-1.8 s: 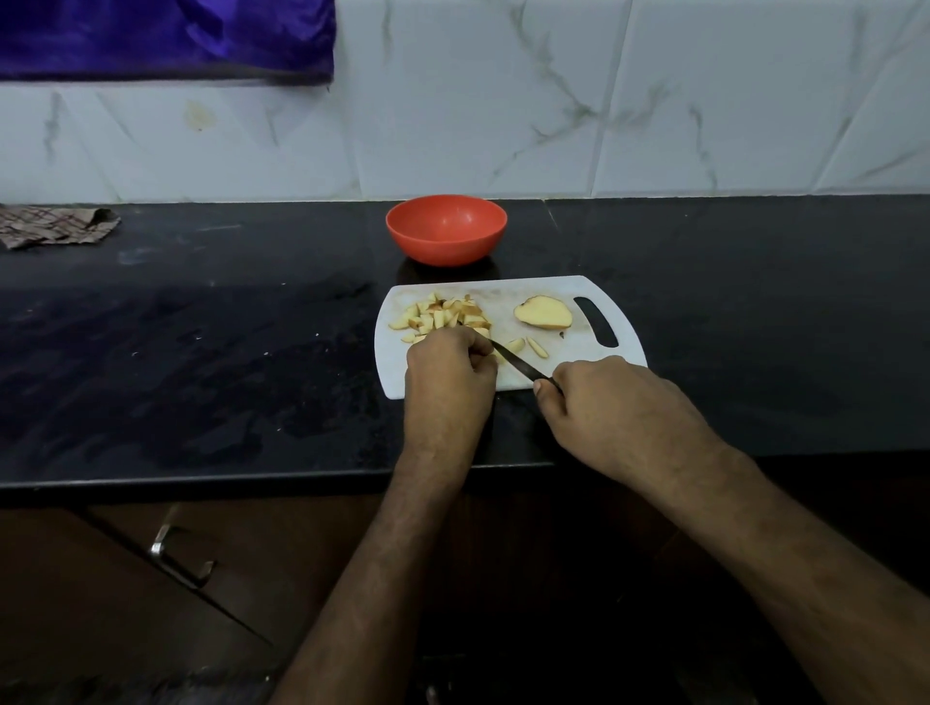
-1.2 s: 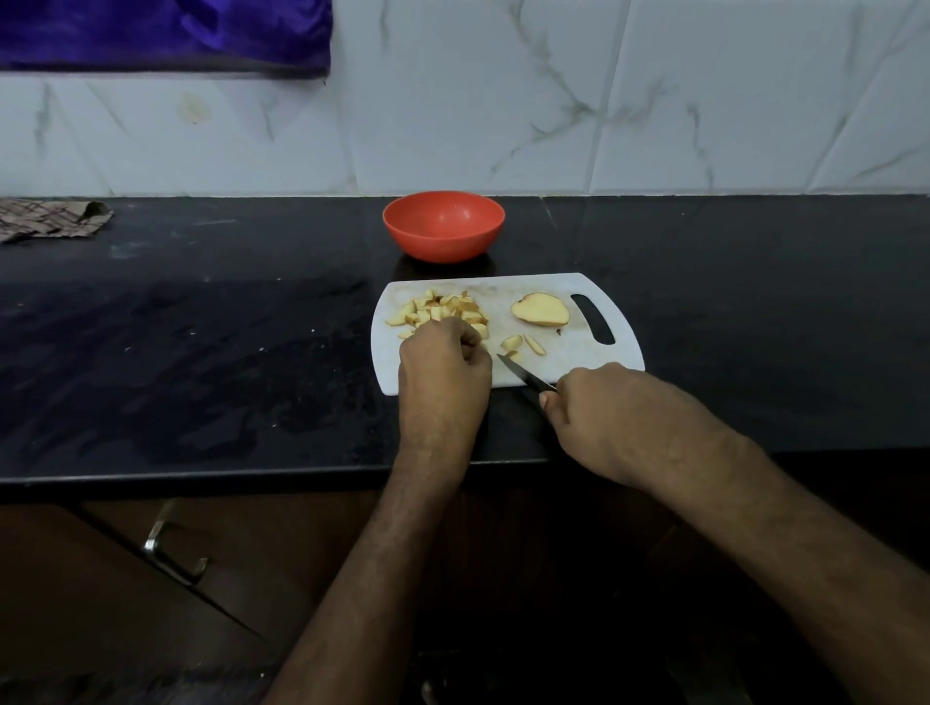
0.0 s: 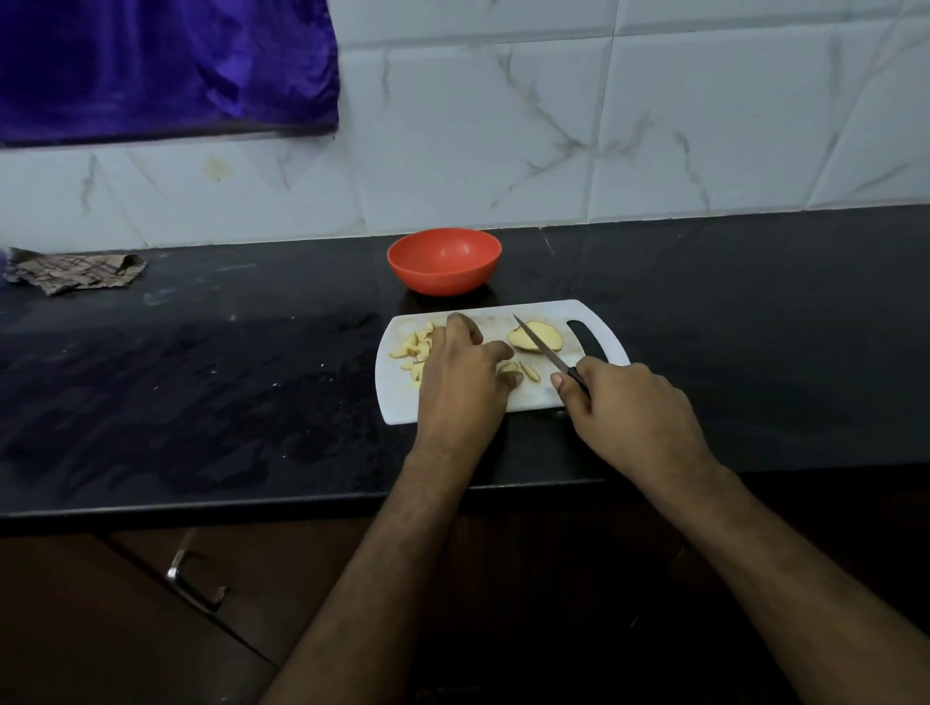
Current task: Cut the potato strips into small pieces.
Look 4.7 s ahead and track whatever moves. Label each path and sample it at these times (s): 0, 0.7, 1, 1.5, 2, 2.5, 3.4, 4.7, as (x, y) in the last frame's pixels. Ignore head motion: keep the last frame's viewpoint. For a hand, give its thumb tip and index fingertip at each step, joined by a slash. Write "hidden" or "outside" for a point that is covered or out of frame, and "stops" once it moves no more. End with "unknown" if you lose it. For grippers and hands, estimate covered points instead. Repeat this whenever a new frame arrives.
black-handled knife: (559, 363) (564, 366) (579, 341) (565, 355) (546, 392) (542, 392) (547, 348) (561, 345)
left hand: (518, 363)/(508, 342) (484, 341)/(476, 342) (531, 376)/(543, 362) (524, 362)/(509, 361) (515, 366)/(512, 365) (515, 363)/(510, 365) (515, 360)/(508, 360) (472, 346)/(482, 340)
right hand: (556, 368)/(577, 391) (561, 376)/(587, 389) (578, 362)/(604, 384) (566, 370)/(593, 386) (555, 385)/(582, 423) (550, 386)/(573, 413) (558, 353)/(586, 398) (577, 347)/(588, 390)

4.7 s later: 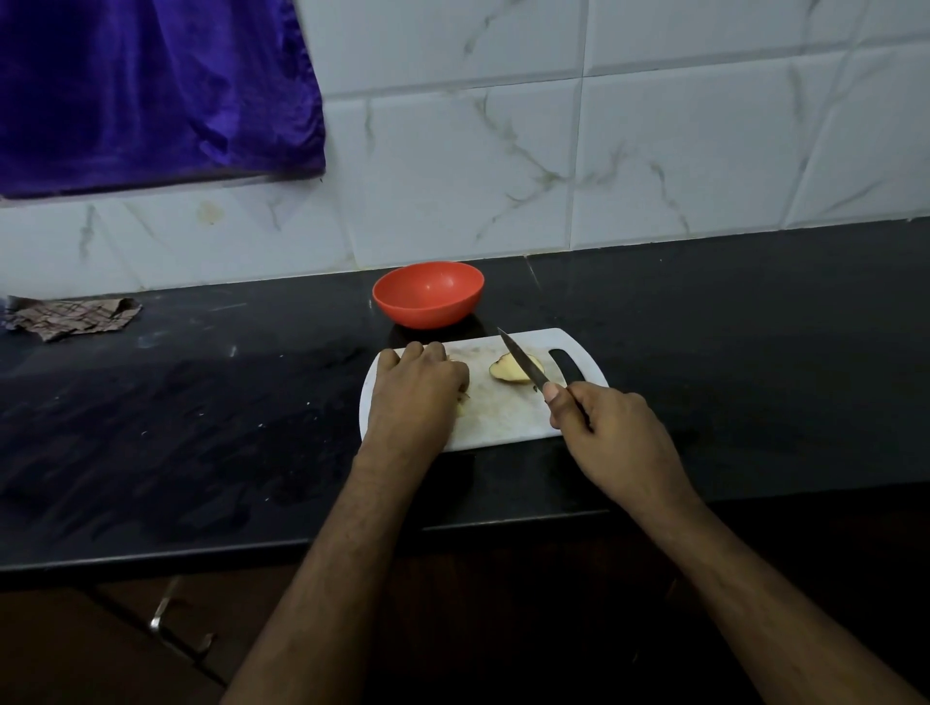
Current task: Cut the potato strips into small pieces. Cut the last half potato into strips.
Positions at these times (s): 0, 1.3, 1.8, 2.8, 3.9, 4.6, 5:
black-handled knife: (538, 378) (542, 376) (558, 365) (568, 364) (577, 365) (556, 391) (558, 398)
potato half: (511, 369) (511, 369) (527, 368) (531, 391) (533, 398) stops
left hand: (452, 380)/(464, 373) (443, 366)/(448, 357) (545, 374)/(510, 359) (549, 403)/(525, 357) (539, 401)/(534, 369) (543, 396)/(531, 362) (546, 410)/(534, 376)
right hand: (552, 380)/(567, 421) (552, 382)/(571, 425) (567, 370)/(579, 417) (569, 371)/(573, 410) (578, 373)/(576, 407) (561, 394)/(585, 425) (564, 398)/(581, 425)

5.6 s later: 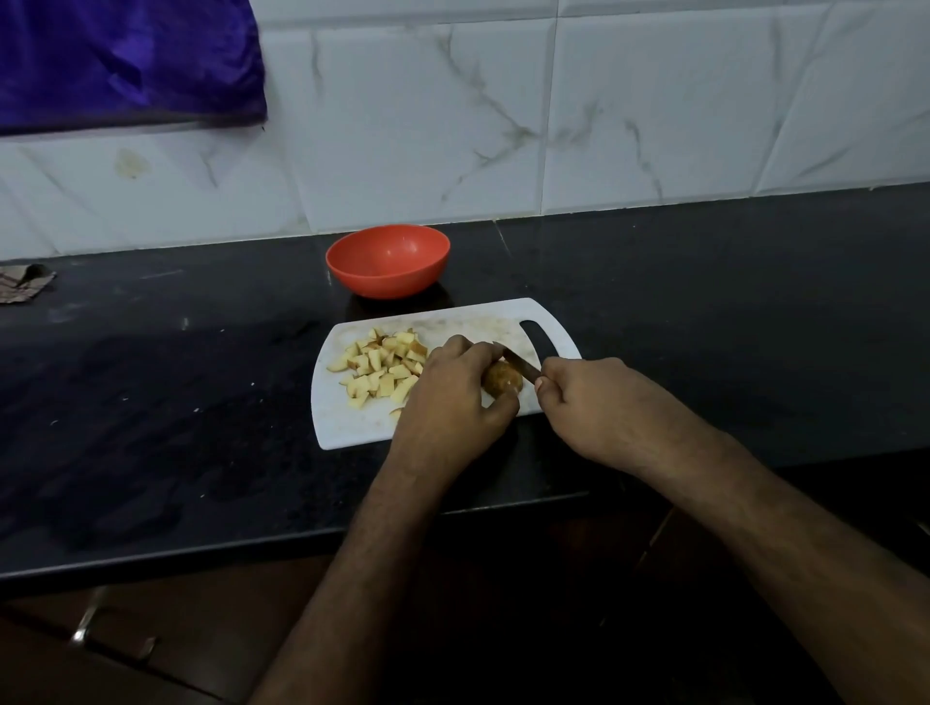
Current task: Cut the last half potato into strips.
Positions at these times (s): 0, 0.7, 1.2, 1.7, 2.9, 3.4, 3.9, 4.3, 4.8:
black-handled knife: (529, 372) (511, 361) (552, 406) (526, 377) (499, 365) (537, 405) (546, 412) (508, 385) (500, 375)
left hand: (517, 379)/(503, 337) (508, 381)/(504, 352) (513, 381)/(498, 346) (510, 384)/(492, 361) (491, 380)/(489, 362) (503, 385)/(495, 344) (499, 385)/(481, 342) (490, 385)/(480, 364) (489, 381)/(486, 364)
right hand: (537, 374)/(548, 397) (522, 381)/(535, 386) (558, 413)/(587, 435) (532, 384)/(553, 405) (545, 382)/(551, 399) (559, 416)/(577, 433) (554, 421)/(579, 443) (515, 401)/(531, 411) (523, 390)/(532, 395)

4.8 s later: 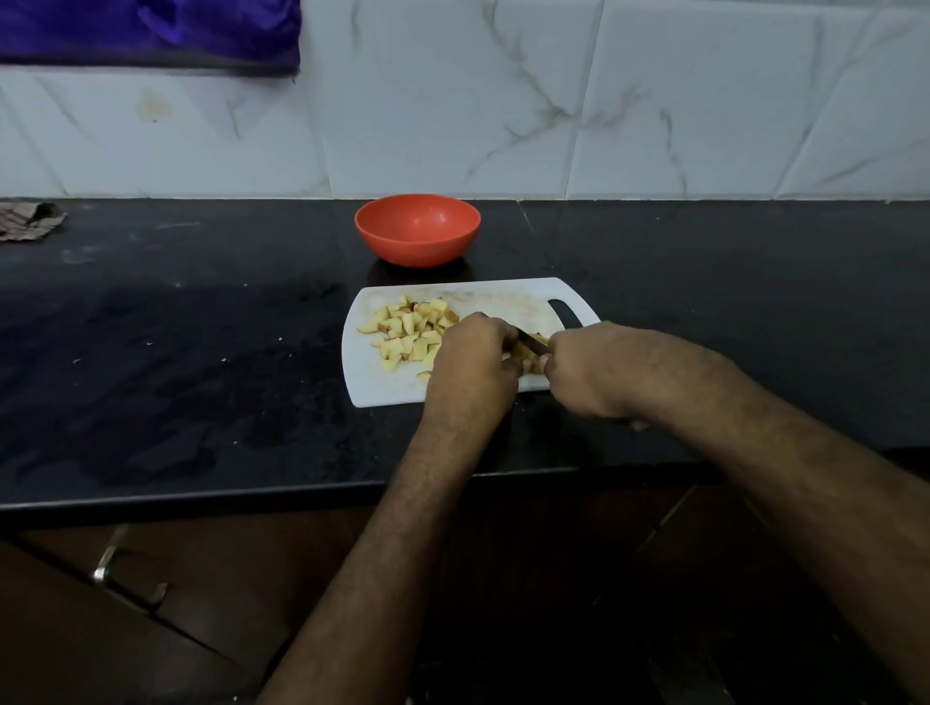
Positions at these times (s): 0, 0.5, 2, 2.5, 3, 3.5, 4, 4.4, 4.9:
black-handled knife: (536, 346) (528, 337) (594, 355) (574, 358) (577, 355) (572, 356) (570, 352) (555, 344) (546, 338)
left hand: (521, 353)/(518, 336) (515, 349)/(524, 336) (548, 347)/(524, 324) (548, 354)/(533, 323) (545, 355)/(530, 322) (544, 353)/(534, 328) (545, 352)/(543, 332) stops
right hand: (561, 361)/(565, 369) (576, 361)/(572, 382) (595, 367)/(612, 387) (577, 363)/(591, 396) (582, 361)/(587, 398) (576, 357)/(582, 395) (575, 355)/(586, 391) (563, 352)/(572, 383) (563, 362)/(562, 384)

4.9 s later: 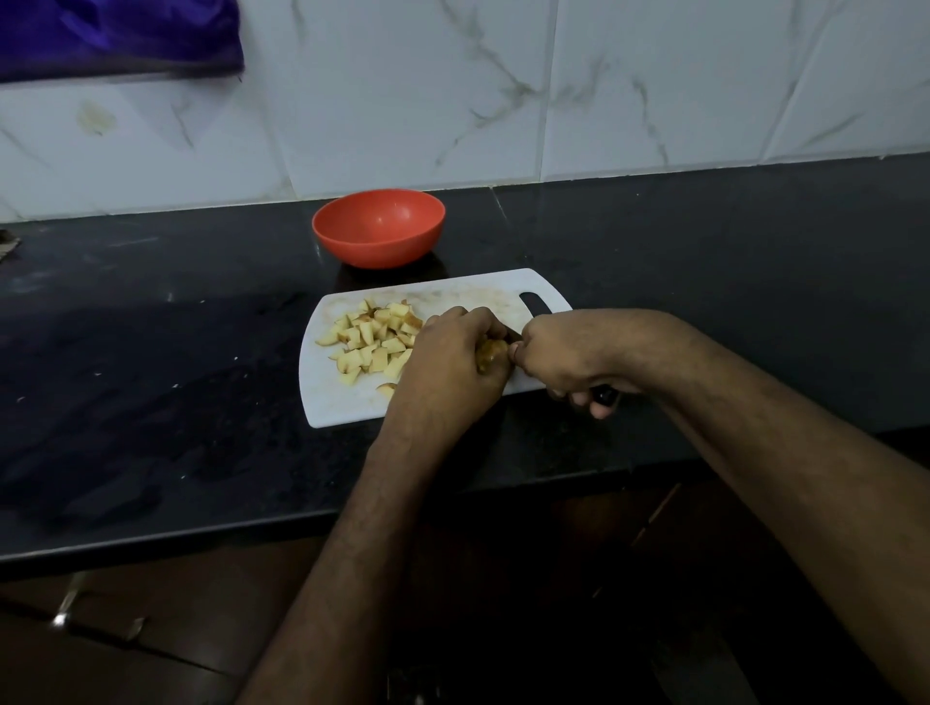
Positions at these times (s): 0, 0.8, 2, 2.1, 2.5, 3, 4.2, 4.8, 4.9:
black-handled knife: (514, 337) (546, 382) (519, 365) (525, 374) (510, 344) (519, 299) (515, 285) (504, 309) (504, 309)
potato half: (491, 353) (493, 348) (482, 349) (484, 348) (483, 347) hidden (473, 334) (467, 328) (467, 328)
potato strip: hidden hidden hidden hidden hidden hidden (489, 332) (490, 361) (490, 360)
left hand: (505, 353)/(512, 334) (498, 349)/(499, 329) (487, 350)/(489, 332) (489, 348)/(489, 330) (487, 346)/(491, 330) (493, 326)/(467, 281) (466, 330)/(453, 312) (494, 354)/(484, 351) (497, 352)/(491, 345)
right hand: (533, 362)/(535, 384) (550, 397)/(580, 427) (544, 397)/(560, 435) (541, 399)/(564, 434) (524, 356)/(535, 390) (509, 318)/(522, 339) (484, 355)/(497, 312) (482, 382)/(502, 336) (481, 383)/(501, 334)

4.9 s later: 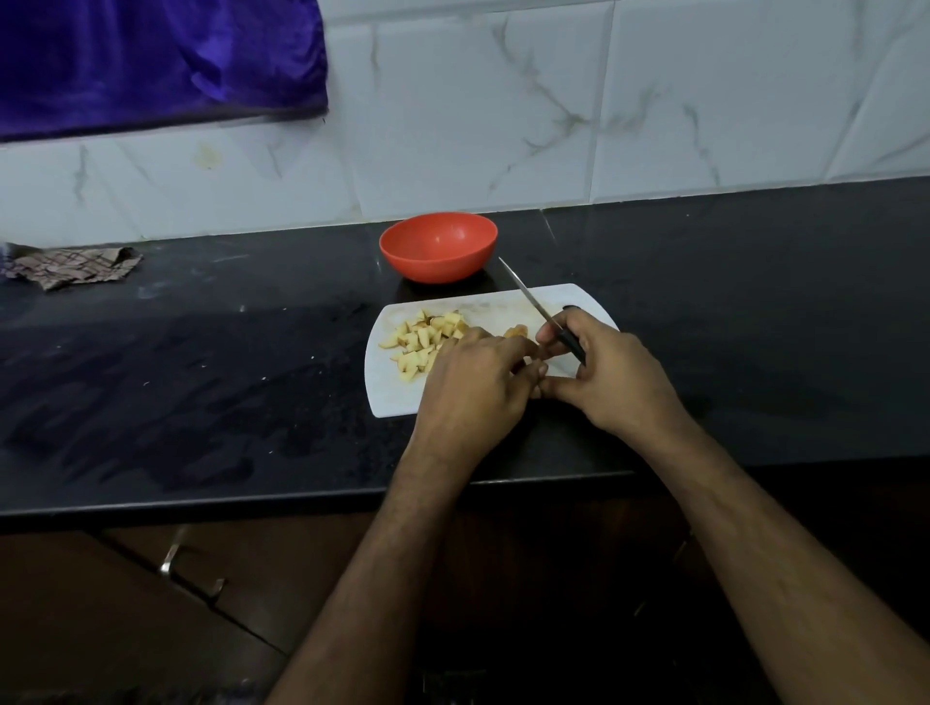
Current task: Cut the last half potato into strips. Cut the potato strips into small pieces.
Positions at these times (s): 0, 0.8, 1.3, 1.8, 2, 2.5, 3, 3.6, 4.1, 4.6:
black-handled knife: (549, 320) (570, 306) (582, 307) (583, 371) (578, 385) (571, 390) (566, 388) (562, 383) (567, 395) (543, 386)
left hand: (542, 359)/(536, 353) (528, 355)/(524, 338) (534, 355)/(522, 356) (531, 365)/(534, 351) (531, 363)/(533, 350) (530, 362)/(528, 350) (530, 361)/(528, 351) (529, 365)/(527, 358) (521, 361)/(517, 354) (507, 367)/(506, 358)
right hand: (525, 386)/(546, 342) (550, 353)/(562, 338) (582, 326)/(584, 355) (587, 382)/(602, 406) (587, 391)/(609, 421) (580, 391)/(603, 426) (572, 390)/(597, 420) (566, 390)/(594, 413) (575, 414)/(592, 428) (543, 392)/(574, 421)

